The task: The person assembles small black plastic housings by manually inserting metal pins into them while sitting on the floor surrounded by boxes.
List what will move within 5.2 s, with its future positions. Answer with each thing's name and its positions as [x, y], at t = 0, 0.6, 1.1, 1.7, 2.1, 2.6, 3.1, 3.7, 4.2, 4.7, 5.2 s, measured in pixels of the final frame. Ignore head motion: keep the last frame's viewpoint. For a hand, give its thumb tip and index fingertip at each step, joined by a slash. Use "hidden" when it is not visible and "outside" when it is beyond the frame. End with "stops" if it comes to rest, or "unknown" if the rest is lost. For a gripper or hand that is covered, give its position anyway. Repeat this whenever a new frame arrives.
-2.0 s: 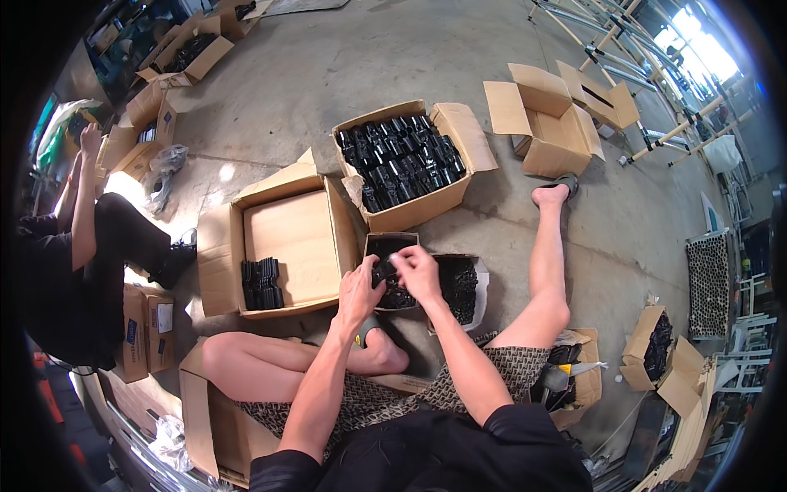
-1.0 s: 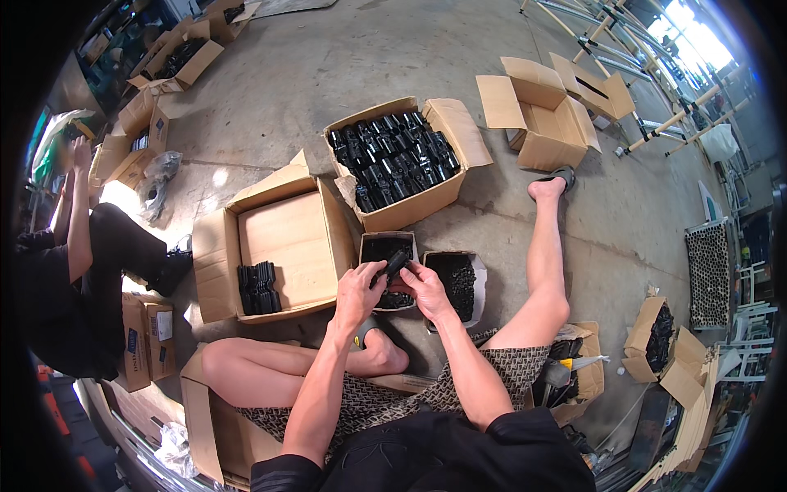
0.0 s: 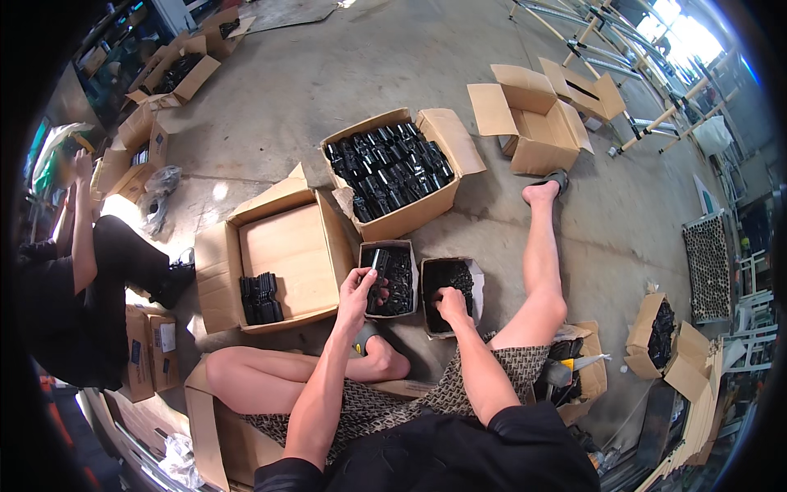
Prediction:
black plastic housing: [376, 273] [381, 270] [380, 269] [374, 266] [378, 267] [379, 264] [385, 260] [393, 158] hidden hidden hidden
left hand: [373, 270]/[375, 271] [375, 269]/[378, 269] [377, 269]/[378, 267] [376, 269]/[372, 264] [378, 270]/[373, 266] [377, 269]/[373, 265] [373, 273]/[373, 266] [309, 267]/[300, 260] [281, 288]/[271, 275] [282, 285]/[272, 272] [285, 288]/[278, 285]
right hand: [435, 304]/[435, 297] [399, 274]/[399, 270] [391, 269]/[391, 264] [386, 262]/[389, 266] [388, 272]/[393, 273] [386, 263]/[390, 270] [384, 273]/[381, 272] [389, 162]/[403, 147] [396, 223]/[396, 213] [405, 279]/[403, 274] [396, 291]/[396, 285]

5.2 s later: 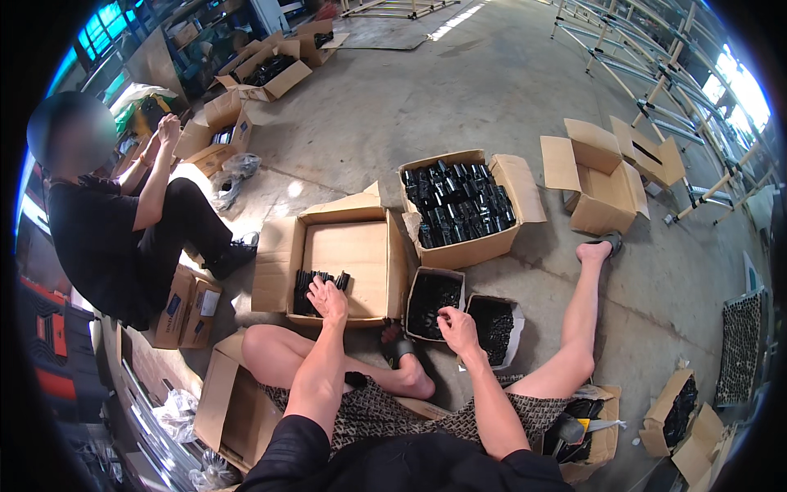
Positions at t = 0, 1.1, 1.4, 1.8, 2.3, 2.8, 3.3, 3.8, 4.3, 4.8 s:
black plastic housing: [336, 284] [400, 295] [400, 297] [401, 295] [416, 300] [425, 307] [424, 313] [427, 303] stops
left hand: [337, 291]/[331, 287] [400, 284]/[401, 296] [402, 285]/[404, 292] [402, 283]/[409, 290] [420, 293]/[424, 298] [429, 313]/[422, 302] [424, 321]/[422, 306] [433, 311]/[423, 294] [427, 323]/[431, 295] [418, 313]/[422, 299]
right hand: [440, 317]/[441, 311] [401, 313]/[412, 292] [401, 319]/[407, 300] [423, 307]/[426, 303] [419, 314]/[423, 317] [449, 308]/[450, 309] [431, 306]/[427, 307] [440, 308]/[435, 303] stops

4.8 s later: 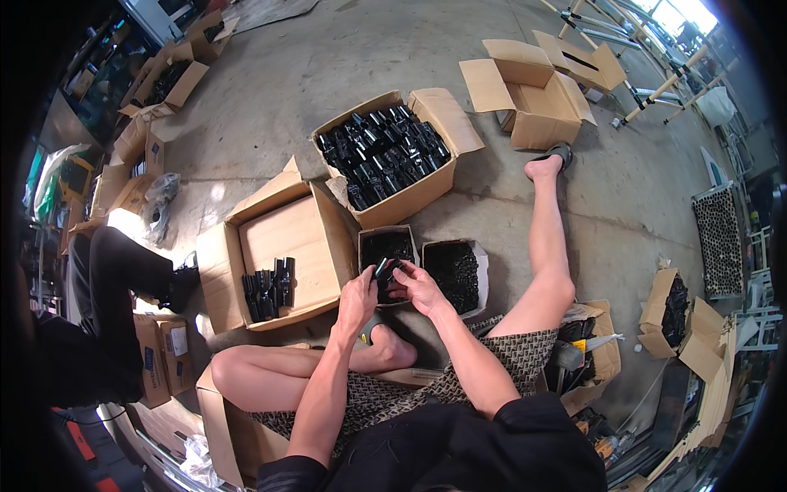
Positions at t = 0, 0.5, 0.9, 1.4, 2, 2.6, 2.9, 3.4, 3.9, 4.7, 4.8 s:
left hand: [373, 282]/[374, 266] [372, 283]/[376, 261] [389, 282]/[379, 269] [367, 261]/[381, 259] [376, 261]/[385, 258] [380, 265]/[382, 256] [381, 264]/[382, 255] [382, 265]/[377, 254] [380, 264]/[377, 253] stops
right hand: [396, 270]/[390, 265] [393, 270]/[390, 267] [393, 269]/[388, 272] [439, 279]/[439, 276] [401, 265]/[407, 265] [391, 267]/[394, 259] [391, 268]/[392, 260] [391, 261]/[392, 267] [387, 264]/[393, 266] [386, 256]/[387, 267] [386, 254]/[387, 267]

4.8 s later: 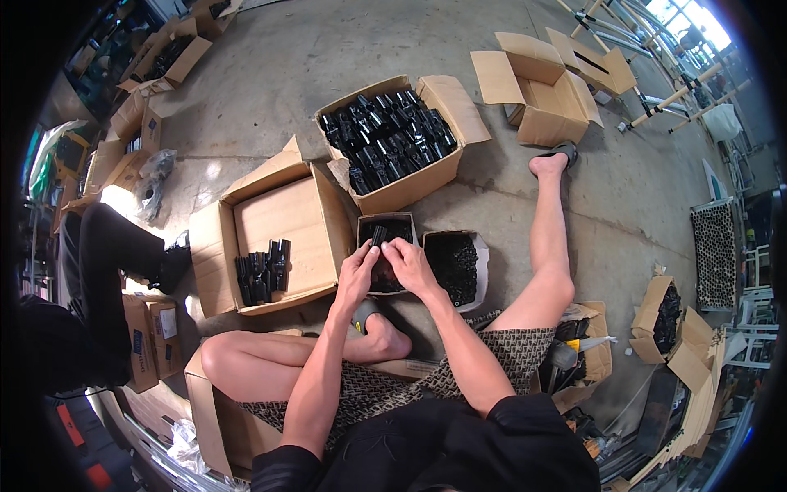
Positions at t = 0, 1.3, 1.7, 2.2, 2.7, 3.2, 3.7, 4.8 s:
black plastic housing: [379, 246] [345, 246] [345, 247] [367, 252] [382, 252] [371, 244] [370, 244] [377, 243]
left hand: [376, 249]/[378, 241] [341, 235]/[336, 239] [342, 235]/[338, 239] [366, 256]/[352, 243] [386, 254]/[383, 241] [369, 242]/[380, 245] [366, 241]/[377, 242] [377, 246]/[384, 239]
right hand: [388, 241]/[387, 255] [365, 265]/[366, 260] [363, 254]/[370, 241] [381, 249]/[384, 254] [428, 252]/[435, 250] [437, 274]/[436, 276] [440, 273]/[443, 268] [389, 245]/[389, 238]

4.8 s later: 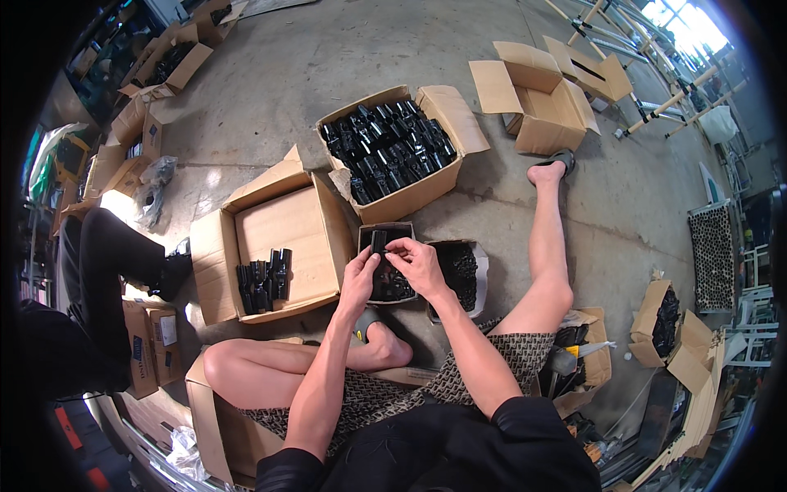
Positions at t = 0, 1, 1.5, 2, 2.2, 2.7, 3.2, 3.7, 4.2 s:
black plastic housing: [378, 252] [375, 253] [378, 252] [377, 251] [379, 251] [381, 253] [408, 232] [433, 212] [417, 140]
left hand: [378, 255]/[385, 247] [374, 255]/[377, 247] [377, 255]/[374, 243] [377, 256]/[373, 244] [378, 256]/[375, 244] [378, 257]/[378, 246] [395, 281]/[398, 275] [371, 253]/[366, 248] [378, 263]/[375, 259]
right hand: [389, 254]/[390, 247] [385, 253]/[387, 249] [388, 246]/[384, 257] [388, 249]/[391, 259] [388, 251]/[392, 260] [391, 248]/[392, 261] [394, 268]/[395, 273] [449, 210]/[446, 217] [419, 144]/[425, 148]

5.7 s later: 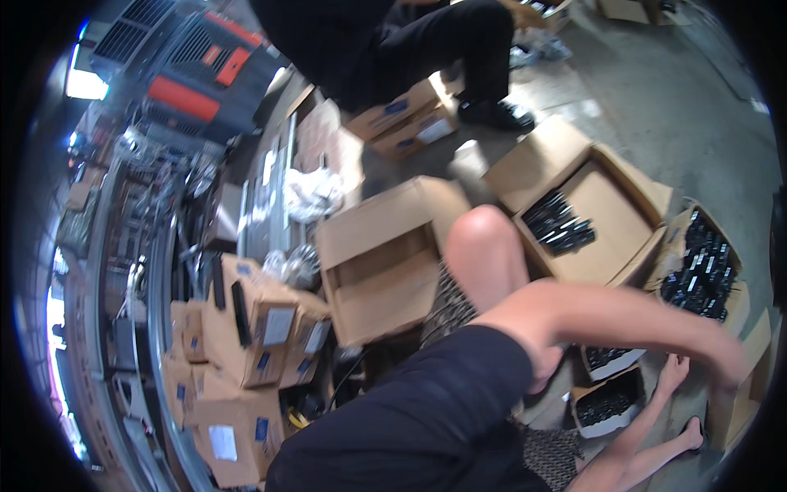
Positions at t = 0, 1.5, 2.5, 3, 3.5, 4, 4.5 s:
black plastic housing: [571, 235] [573, 234] [593, 246] [608, 327] [602, 321] [606, 317] [607, 329]
left hand: [697, 377]/[702, 363] [574, 235]/[571, 221] [582, 257]/[584, 246] [594, 323]/[607, 313] [596, 327]/[596, 314] [609, 327]/[606, 324] [608, 341]/[605, 333]
right hand: [677, 347]/[682, 340] [601, 380]/[607, 379] [615, 342]/[616, 341] [615, 335]/[604, 326] [613, 329]/[597, 314] [616, 330]/[619, 331] [610, 342]/[613, 344]

